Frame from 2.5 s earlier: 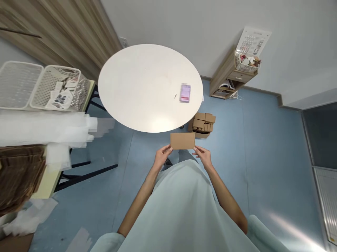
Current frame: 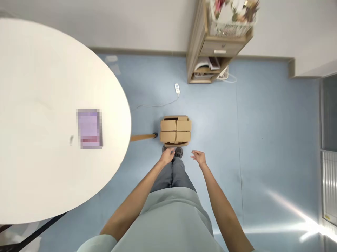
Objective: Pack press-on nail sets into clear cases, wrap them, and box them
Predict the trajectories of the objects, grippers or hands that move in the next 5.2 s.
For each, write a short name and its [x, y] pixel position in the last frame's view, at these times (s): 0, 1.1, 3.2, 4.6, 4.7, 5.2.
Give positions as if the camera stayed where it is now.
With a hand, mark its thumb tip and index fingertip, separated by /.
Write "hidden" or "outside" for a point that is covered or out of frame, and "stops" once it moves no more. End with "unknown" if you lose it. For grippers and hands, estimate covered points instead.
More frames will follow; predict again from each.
left hand: [176, 151]/[176, 152] outside outside unknown
right hand: [191, 149]/[192, 151] [124, 246]/[140, 244] unknown

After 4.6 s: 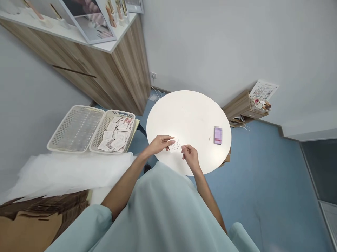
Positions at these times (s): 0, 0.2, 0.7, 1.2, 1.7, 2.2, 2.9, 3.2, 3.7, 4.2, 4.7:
card of dark press-on nails: [175, 146] [182, 144] [180, 144] [175, 145] [172, 150] [170, 149] [173, 148] [173, 150] [171, 149] [173, 150] [168, 149]
left hand: [176, 143]/[177, 141] [180, 143]/[183, 138] [183, 143]/[180, 137] [172, 141]/[170, 141] [170, 145]/[169, 144] [167, 143]/[166, 152] [170, 145]/[170, 141] [170, 147]/[174, 142] [174, 150]/[171, 144] [169, 152]/[168, 145] [164, 152]/[163, 144]
right hand: [183, 146]/[182, 151] [186, 147]/[186, 153] [182, 151]/[181, 153] [180, 150]/[179, 153] [177, 145]/[177, 147] [176, 148]/[175, 150] [178, 155]/[177, 152] [177, 158]/[176, 154] [174, 155]/[174, 157] [176, 154]/[177, 157] [171, 154]/[172, 156]

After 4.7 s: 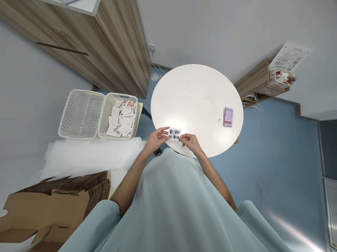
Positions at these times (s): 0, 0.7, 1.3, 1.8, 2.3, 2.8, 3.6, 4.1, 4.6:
card of dark press-on nails: [175, 134] [167, 132] stops
clear plastic hinged case: hidden hidden hidden hidden hidden hidden [83, 126] [88, 125] [91, 120]
left hand: [171, 137]/[169, 128] [162, 135]/[162, 129] [122, 132]/[123, 125] [82, 132]/[73, 127] [96, 127]/[86, 123] [96, 125]/[82, 120] [91, 126]/[78, 122] [95, 127]/[86, 123] [101, 123]/[88, 116]
right hand: [178, 138]/[179, 140] [171, 136]/[170, 137] [159, 132]/[160, 133] [135, 132]/[137, 132] [138, 135]/[140, 135] [140, 137]/[142, 137] [146, 132]/[148, 133] [141, 131]/[143, 131] [137, 132]/[139, 133]

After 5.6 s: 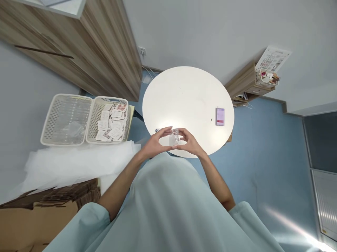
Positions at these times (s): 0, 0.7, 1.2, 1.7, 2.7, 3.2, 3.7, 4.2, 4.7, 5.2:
card of dark press-on nails: [157, 131] [157, 131] [157, 131] [157, 131] [157, 131] [160, 132] [164, 138] [172, 143] [180, 148] [180, 147]
clear plastic hinged case: [174, 138] [188, 147] [184, 147] [177, 143] [150, 142] [130, 151] [141, 147] [170, 141] [180, 141] [181, 141]
left hand: [177, 147]/[174, 127] [190, 156]/[189, 140] [186, 156]/[186, 139] [175, 147]/[173, 132] [146, 142]/[147, 138] [124, 152]/[126, 147] [136, 146]/[140, 141] [166, 139]/[168, 136] [176, 138]/[178, 135] [177, 138]/[178, 135]
right hand: [173, 147]/[174, 130] [186, 158]/[186, 142] [183, 156]/[182, 140] [184, 144]/[185, 146] [162, 140]/[162, 142] [159, 136]/[161, 129] [168, 133]/[169, 134] [177, 138]/[177, 139] [183, 143]/[179, 145] [187, 133]/[186, 133]

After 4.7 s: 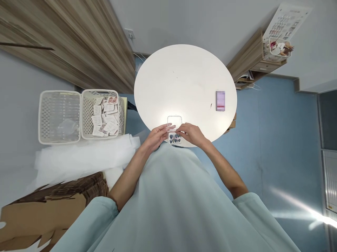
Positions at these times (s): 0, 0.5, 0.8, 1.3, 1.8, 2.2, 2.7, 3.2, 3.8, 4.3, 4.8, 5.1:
card of dark press-on nails: [175, 138] [175, 137] [175, 140] [177, 139] [175, 137] [174, 134] [175, 131] [168, 130] [160, 127] stops
clear plastic hinged case: [175, 130] [175, 130] [176, 133] [177, 131] [175, 134] [174, 133] [175, 131] [168, 130] [160, 127] stops
left hand: [170, 128]/[172, 124] [170, 127]/[173, 124] [170, 129]/[173, 126] [171, 136]/[173, 132] [168, 134]/[170, 129] [167, 131]/[169, 127] [167, 131]/[167, 125] [164, 135]/[162, 131] [157, 131]/[156, 129] [148, 136]/[148, 133] [97, 161]/[86, 158] [95, 163]/[87, 159]
right hand: [178, 132]/[174, 134] [181, 121]/[180, 121] [180, 117]/[180, 124] [181, 116]/[182, 120] [184, 126]/[182, 125] [181, 140]/[182, 137] [179, 137]/[180, 141] [170, 136]/[174, 139] [164, 132]/[165, 134] [160, 132]/[162, 135] [124, 146]/[128, 146] [114, 151]/[118, 152]

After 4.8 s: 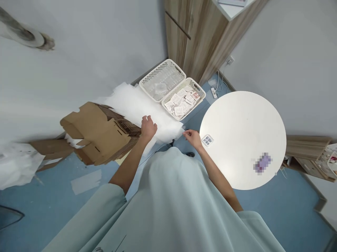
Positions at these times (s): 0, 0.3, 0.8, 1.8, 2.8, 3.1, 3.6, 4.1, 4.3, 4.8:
card of dark press-on nails: [207, 140] [207, 140] [207, 140] [207, 140] [207, 140] [209, 140] [210, 140] [212, 141] [220, 147] [220, 151]
clear plastic hinged case: [207, 140] [207, 140] [207, 140] [207, 140] [207, 140] [207, 140] [210, 140] [212, 141] [220, 147] [220, 151]
white foam wrap sheet: [162, 124] [160, 122] [159, 124] [212, 128] [229, 150] stops
left hand: [155, 124]/[151, 116] [151, 123]/[148, 116] [144, 120]/[146, 119] [208, 140]/[203, 128] [221, 144]/[220, 142] [221, 141]/[220, 141] [210, 145]/[215, 137] [209, 145]/[214, 138] [217, 151]/[222, 143] [215, 154]/[222, 149]
right hand: [183, 133]/[183, 135] [174, 130]/[175, 132] [173, 130]/[173, 132] [227, 142]/[222, 142] [233, 163]/[230, 162] [230, 162]/[227, 161] [231, 160]/[228, 161] [229, 165]/[227, 165] stops

